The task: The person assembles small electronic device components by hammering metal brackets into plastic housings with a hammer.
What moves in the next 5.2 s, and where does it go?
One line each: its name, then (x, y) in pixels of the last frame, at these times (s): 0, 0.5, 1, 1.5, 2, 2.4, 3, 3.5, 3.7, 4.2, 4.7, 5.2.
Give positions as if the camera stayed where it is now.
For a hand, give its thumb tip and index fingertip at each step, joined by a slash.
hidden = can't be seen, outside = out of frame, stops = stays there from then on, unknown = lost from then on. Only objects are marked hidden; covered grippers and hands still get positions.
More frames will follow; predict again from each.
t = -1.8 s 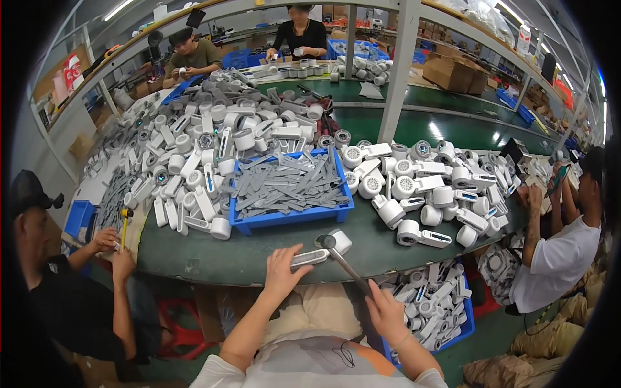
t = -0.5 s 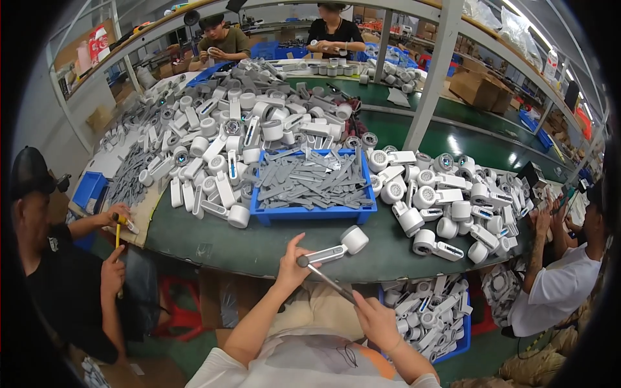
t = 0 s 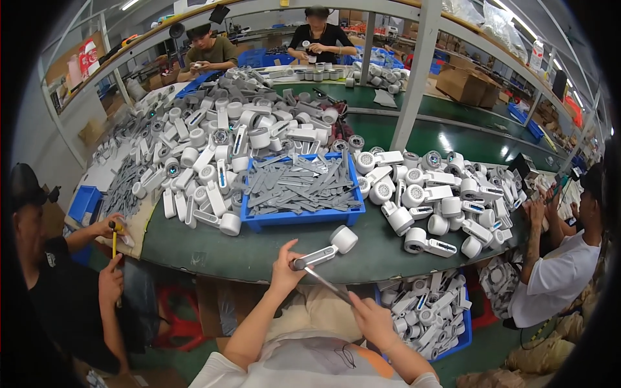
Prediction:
hammer with yellow and black head: (327, 284) (360, 269) (358, 265) (364, 271) (426, 296) (427, 295) (374, 278) (386, 281) (384, 280) (379, 279) stops
white handheld fan housing: (329, 249) (332, 244) (210, 237) hidden hidden hidden hidden hidden hidden hidden hidden hidden
white handheld fan housing: (428, 244) (428, 244) (428, 244) (428, 244) (430, 242) (404, 246) (343, 249) (348, 249) (347, 250) (350, 249) (331, 248) (320, 242)
left hand: (313, 267)/(296, 239) (313, 264)/(316, 245) (213, 264)/(201, 252) (190, 216)/(181, 204) (429, 253)/(439, 243) (414, 275)/(419, 270) (309, 260)/(314, 251) (329, 257)/(336, 247) (330, 259)/(340, 244) (326, 267)/(330, 257) (305, 259)/(303, 247) (293, 252)/(291, 241)
right hand: (358, 308)/(354, 292) (375, 297)/(378, 280) (366, 294)/(370, 278) (367, 303)/(376, 286) (408, 320)/(424, 308) (409, 323)/(421, 311) (372, 310)/(381, 294) (380, 315)/(389, 297) (379, 314)/(389, 296) (376, 312)/(385, 295) (374, 311)/(383, 294) (373, 309)/(381, 293)

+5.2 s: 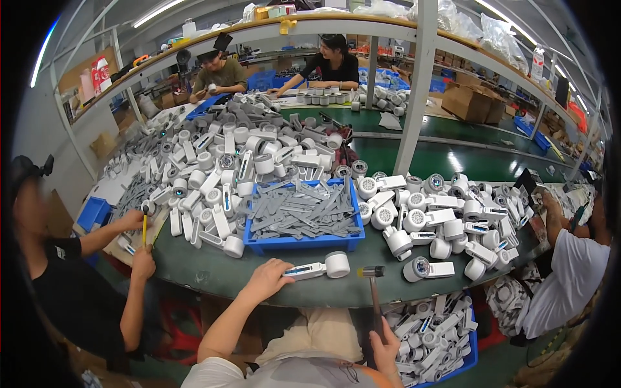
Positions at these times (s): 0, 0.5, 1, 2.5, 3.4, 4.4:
hammer with yellow and black head: (376, 302) (378, 302) (376, 301) (368, 296) (359, 289) (351, 282)
left hand: (293, 277)/(292, 266) (317, 207)/(312, 206) (289, 186)/(291, 185) (228, 229)/(236, 234) (264, 206)/(261, 207) (171, 198)/(166, 190)
right hand: (372, 334)/(380, 318) (373, 333)/(382, 317) (371, 333)/(380, 317) (365, 327)/(373, 312) (357, 319)/(364, 303) (349, 311)/(355, 297)

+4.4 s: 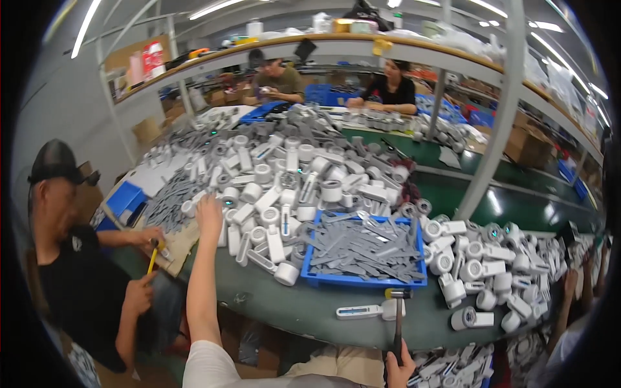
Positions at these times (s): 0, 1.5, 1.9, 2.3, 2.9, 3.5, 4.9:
hammer with yellow and black head: (399, 324) (407, 337) (408, 337) (407, 338) (402, 341) (403, 332) (385, 342)
gray cover strip: hidden (337, 244) (337, 243) (364, 305) (363, 307) (364, 315) (358, 316)
left hand: (222, 206)/(217, 197) (337, 250)/(337, 244) (341, 248)/(341, 241) (364, 308)/(372, 299) (364, 313)/(370, 305) (363, 315)/(364, 311) (357, 322)/(356, 311)
right hand: (391, 352)/(400, 339) (396, 369)/(409, 354) (396, 370)/(409, 355) (395, 371)/(408, 356) (392, 372)/(406, 357) (405, 365)/(414, 348) (392, 373)/(401, 357)

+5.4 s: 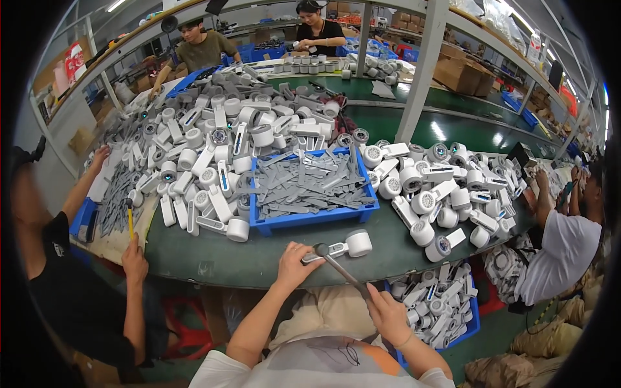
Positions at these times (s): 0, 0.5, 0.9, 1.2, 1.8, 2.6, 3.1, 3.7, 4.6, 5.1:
hammer with yellow and black head: (345, 275) (334, 276) (352, 274) (334, 279) (376, 265) (379, 269) (447, 294) (449, 295) (403, 268) (407, 270)
white handheld fan housing: (444, 245) (444, 245) (444, 245) (444, 245) (444, 245) (444, 245) (457, 246) (443, 251) (335, 254) (335, 254)
left hand: (320, 262)/(314, 252) (321, 261)/(315, 252) (322, 263)/(315, 253) (320, 262)/(314, 251) (314, 264)/(307, 254) (193, 189)/(189, 178) (442, 262)/(449, 238) (433, 263)/(441, 240) (337, 199)/(351, 195) (345, 209)/(354, 201)
right hand: (369, 305)/(367, 287) (361, 304)/(357, 287) (372, 302)/(371, 284) (365, 305)/(362, 288) (387, 296)/(391, 278) (381, 303)/(392, 287) (427, 322)/(442, 310) (429, 324)/(442, 313) (398, 304)/(405, 287) (401, 305)/(409, 289)

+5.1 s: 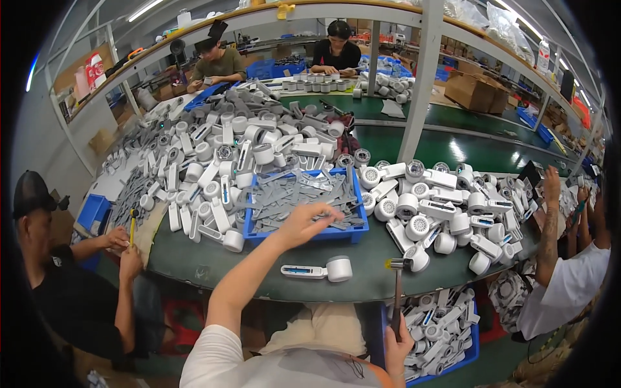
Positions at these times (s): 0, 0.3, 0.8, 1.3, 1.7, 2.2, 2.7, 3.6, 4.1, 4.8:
hammer with yellow and black head: (397, 293) (385, 294) (380, 293) (374, 294) (374, 296) (356, 296) (352, 291) (342, 299) (338, 295) (319, 298)
white handheld fan housing: (319, 271) (319, 271) (319, 271) (327, 271) (330, 270) stops
gray cover strip: (323, 216) (290, 257) (287, 266) (302, 269) (314, 270) (317, 273) (317, 274) (312, 275) (313, 275) (319, 275)
left hand: (331, 229)/(340, 221) (294, 263)/(297, 252) (287, 274)/(291, 269) (299, 276)/(301, 266) (315, 272)/(319, 265) (316, 276)/(319, 268) (317, 276)/(315, 272) (314, 283)/(310, 272) (314, 283)/(308, 263) (309, 284)/(296, 253)
right hand: (387, 329)/(397, 313) (379, 329)/(389, 312) (374, 329)/(384, 312) (369, 331)/(380, 315) (368, 333)/(379, 317) (365, 331)/(373, 313) (370, 323)/(372, 306) (360, 329)/(360, 312) (359, 327)/(358, 310) (347, 329)/(342, 312)

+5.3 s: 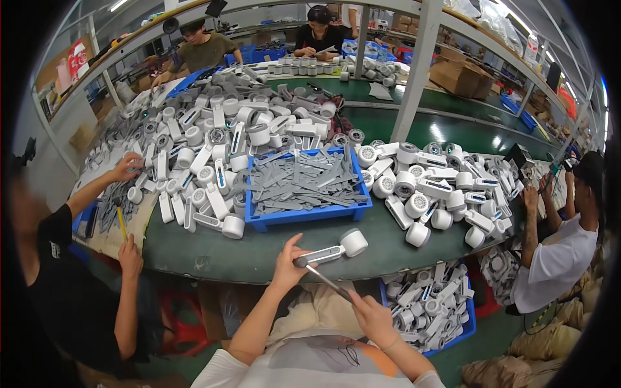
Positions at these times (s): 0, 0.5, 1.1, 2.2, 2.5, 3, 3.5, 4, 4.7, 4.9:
hammer with yellow and black head: (329, 282) (363, 271) (363, 265) (387, 274) (413, 286) (395, 274) (383, 270) (388, 274) (366, 279) (367, 279)
white handheld fan housing: (337, 250) (336, 252) (300, 252) hidden hidden hidden hidden hidden hidden hidden
white handheld fan housing: hidden hidden hidden (414, 219) (416, 213) (370, 224) (322, 254) (322, 254) (328, 254) (329, 253)
gray cover strip: (321, 255) (320, 257) (289, 262) hidden hidden hidden hidden hidden hidden hidden
gray cover strip: hidden hidden hidden hidden hidden hidden hidden (303, 158) (310, 249) (312, 249)
left hand: (316, 266)/(301, 236) (316, 266)/(308, 241) (278, 269)/(283, 253) (396, 216)/(402, 195) (430, 213)/(437, 204) (354, 238)/(359, 225) (303, 202)/(307, 194) (306, 161)/(303, 160) (306, 257)/(310, 242) (312, 255)/(317, 243)
right hand: (358, 309)/(355, 293) (382, 304)/(385, 286) (372, 297)/(376, 281) (383, 308)/(397, 292) (404, 314)/(411, 303) (394, 305)/(397, 297) (384, 301)/(390, 286) (388, 306)/(395, 291) (371, 313)/(381, 296) (371, 314)/(379, 296)

